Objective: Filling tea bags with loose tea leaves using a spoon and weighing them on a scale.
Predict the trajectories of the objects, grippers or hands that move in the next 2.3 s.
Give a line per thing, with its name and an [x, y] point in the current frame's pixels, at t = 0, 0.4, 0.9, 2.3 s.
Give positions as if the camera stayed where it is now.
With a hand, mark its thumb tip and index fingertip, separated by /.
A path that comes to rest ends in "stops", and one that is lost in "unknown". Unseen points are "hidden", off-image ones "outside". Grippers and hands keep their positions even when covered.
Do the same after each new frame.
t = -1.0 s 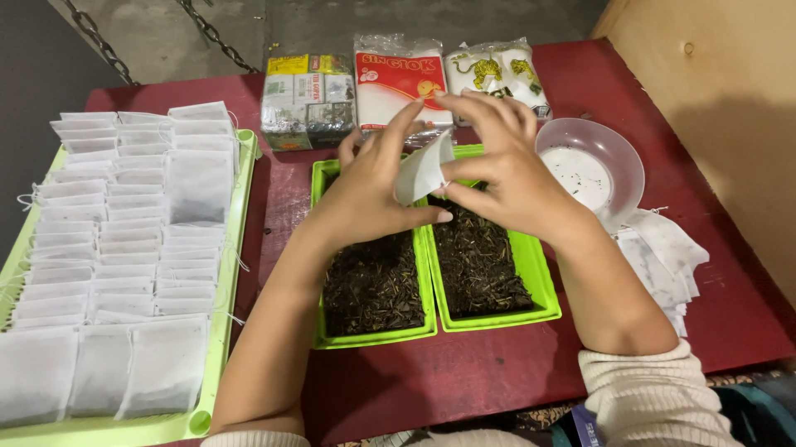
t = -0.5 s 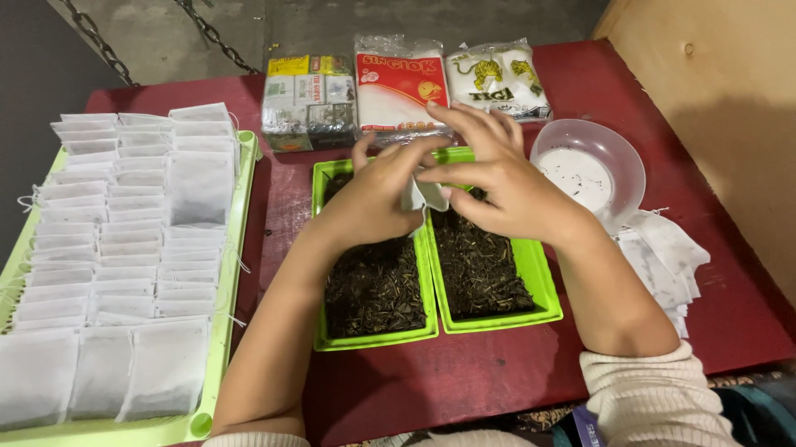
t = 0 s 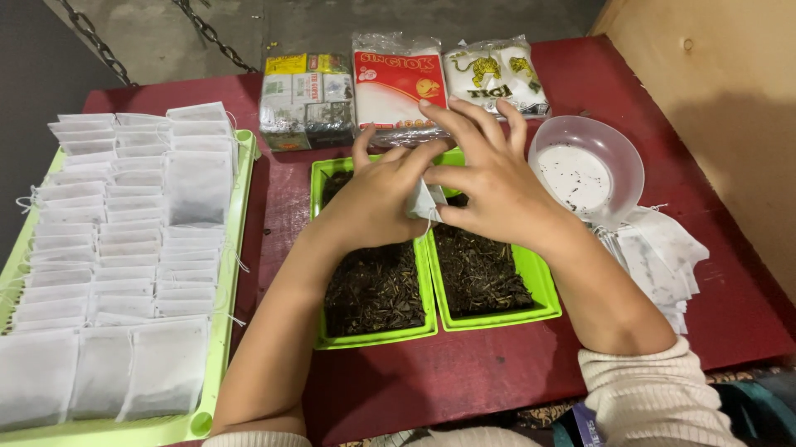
white empty tea bag with string: [425, 201] [350, 137] [332, 134] [343, 133]
green plastic spoon: hidden [389, 201] [389, 201] [393, 221]
left hand: [419, 225]/[447, 150] [377, 148]/[347, 83] [358, 137]/[322, 96] [369, 142]/[340, 94]
right hand: [441, 206]/[433, 189] [445, 156]/[439, 144] [430, 183]/[408, 159] [424, 217]/[409, 221]

